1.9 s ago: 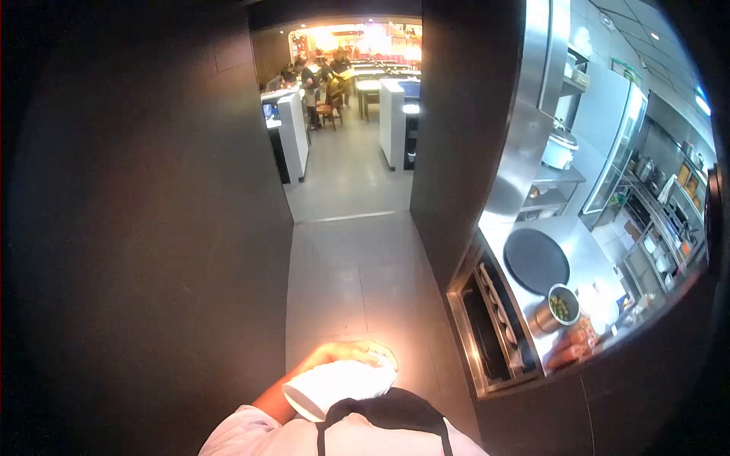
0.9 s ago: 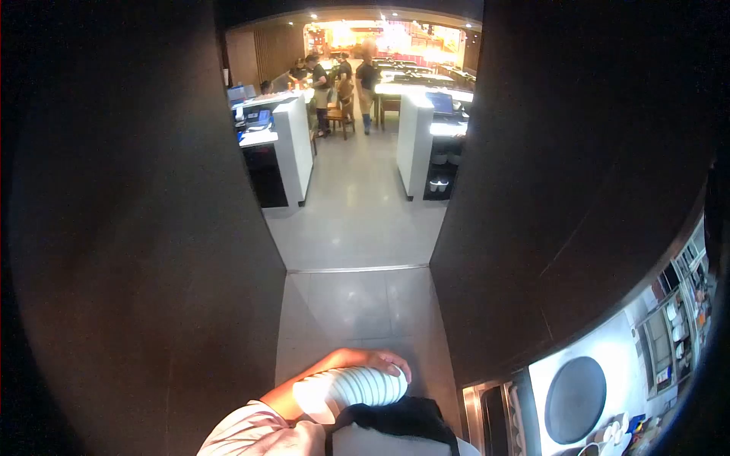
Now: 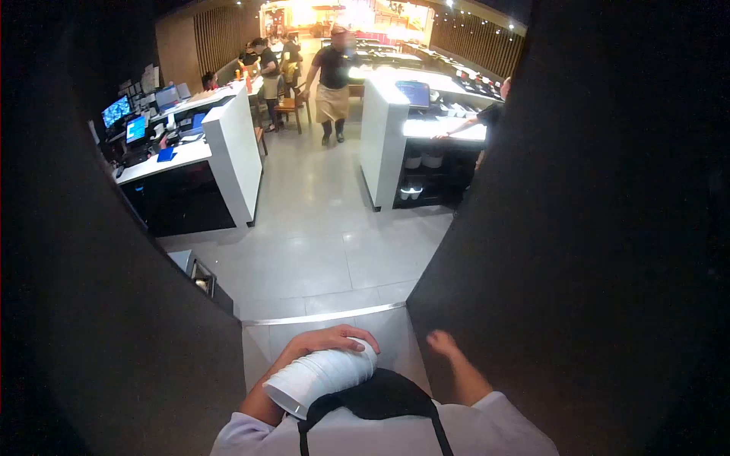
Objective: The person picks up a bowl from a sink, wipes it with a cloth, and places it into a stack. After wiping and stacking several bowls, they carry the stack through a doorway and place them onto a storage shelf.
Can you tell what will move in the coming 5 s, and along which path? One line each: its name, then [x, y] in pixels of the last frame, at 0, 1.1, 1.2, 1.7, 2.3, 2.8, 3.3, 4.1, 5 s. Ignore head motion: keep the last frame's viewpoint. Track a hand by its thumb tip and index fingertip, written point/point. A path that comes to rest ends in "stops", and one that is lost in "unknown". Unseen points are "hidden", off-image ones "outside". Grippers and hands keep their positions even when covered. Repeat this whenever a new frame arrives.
stack of white bowls: [348, 365] [375, 172] [378, 169] [382, 172] [393, 161] [427, 160] [460, 161] [491, 157] [502, 163]
stack of white bowls: [299, 385] [346, 174] [350, 169] [360, 169] [373, 157] [409, 153] [444, 155] [477, 155] [493, 164]
left hand: [362, 351]/[376, 355] [385, 163]/[391, 172] [387, 161]/[393, 170] [391, 168]/[395, 174] [403, 157]/[405, 165] [435, 157]/[437, 165] [469, 159]/[469, 166] [499, 155]/[499, 160] [508, 159]/[510, 164]
right hand: [427, 338]/[431, 337] [403, 211]/[404, 214] [400, 208]/[400, 211] [409, 247]/[411, 249] [414, 240]/[413, 244] [433, 246]/[434, 250] [460, 230]/[458, 234] [488, 213]/[487, 216] [500, 228]/[500, 231]

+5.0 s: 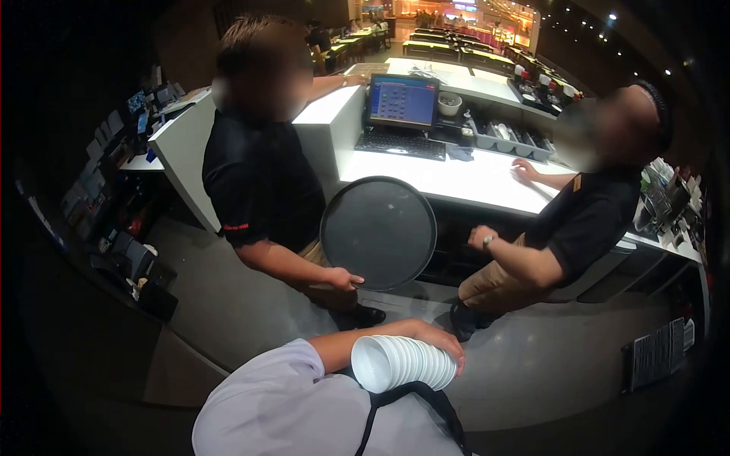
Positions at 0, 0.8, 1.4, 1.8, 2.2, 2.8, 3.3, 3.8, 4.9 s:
stack of white bowls: [431, 366] [456, 363] [461, 366] [478, 358] [527, 330] [543, 311] [560, 338] [570, 348] [572, 314]
stack of white bowls: [382, 363] [405, 351] [412, 353] [432, 344] [488, 316] [507, 317] [532, 362] [548, 375] [580, 322]
left hand: [462, 362]/[459, 376] [487, 357]/[480, 372] [493, 357]/[485, 374] [508, 350]/[500, 367] [552, 327]/[544, 343] [564, 300]/[561, 314] [573, 320]/[573, 331] [580, 326]/[579, 337] [576, 294]/[568, 306]
right hand: [444, 410]/[442, 413] [449, 416]/[447, 419] [441, 429]/[441, 432] [454, 415]/[452, 417] [480, 413]/[478, 416] [519, 391]/[517, 393] [528, 357]/[525, 358] [569, 310]/[560, 308] [595, 307]/[587, 293]

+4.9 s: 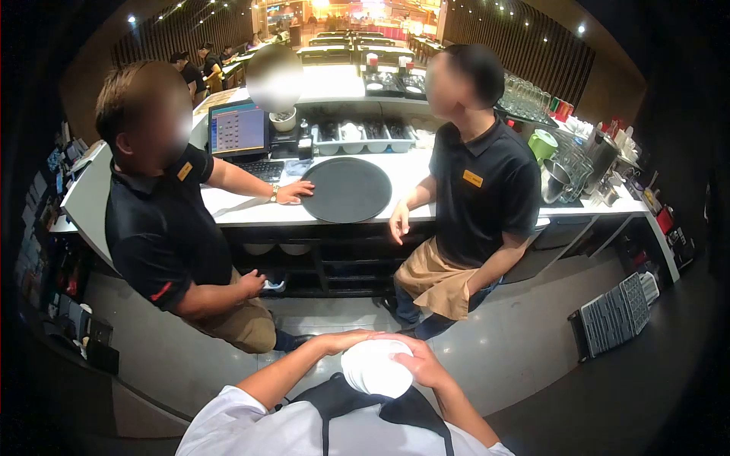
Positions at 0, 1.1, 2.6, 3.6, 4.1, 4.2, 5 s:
stack of white bowls: [368, 360] [318, 348] [330, 317] [316, 261] [286, 244] [287, 246] [294, 306]
stack of white bowls: [384, 369] [360, 354] [376, 324] hidden hidden hidden [349, 295]
left hand: [381, 333]/[390, 340] [331, 325]/[336, 333] [349, 292]/[348, 305] [314, 237]/[324, 250] [279, 223]/[300, 239] [280, 225]/[301, 242] [289, 294]/[297, 305]
right hand: [392, 357]/[378, 339] [363, 349]/[354, 329] [381, 318]/[377, 303] unknown

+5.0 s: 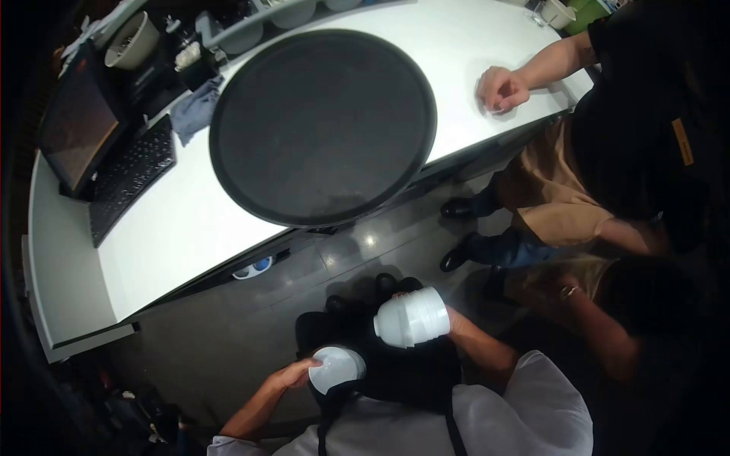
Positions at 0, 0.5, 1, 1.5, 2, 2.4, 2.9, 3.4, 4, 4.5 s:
stack of white bowls: [336, 369] [334, 300] [347, 248] [356, 213] [336, 213] [356, 237] [348, 239] [338, 253] [339, 262] [337, 272]
stack of white bowls: [412, 318] [393, 272] [399, 263] [417, 275] [404, 272] [393, 271] [412, 209] [417, 182] [399, 159] [391, 158]
left hand: [322, 364]/[334, 355] [319, 298]/[332, 284] [328, 247]/[344, 232] [342, 222]/[355, 200] [328, 224]/[337, 202] [342, 243]/[354, 227] [337, 249]/[346, 231] [327, 261]/[333, 253] [327, 270]/[336, 258] [327, 278]/[331, 261]
right hand: [412, 294]/[398, 297] [396, 258]/[385, 256] [403, 254]/[392, 249] [420, 269]/[417, 258] [415, 264]/[403, 254] [403, 271]/[399, 262] [416, 217]/[419, 204] [419, 188]/[424, 176] [403, 155]/[406, 145] [396, 147]/[395, 137]

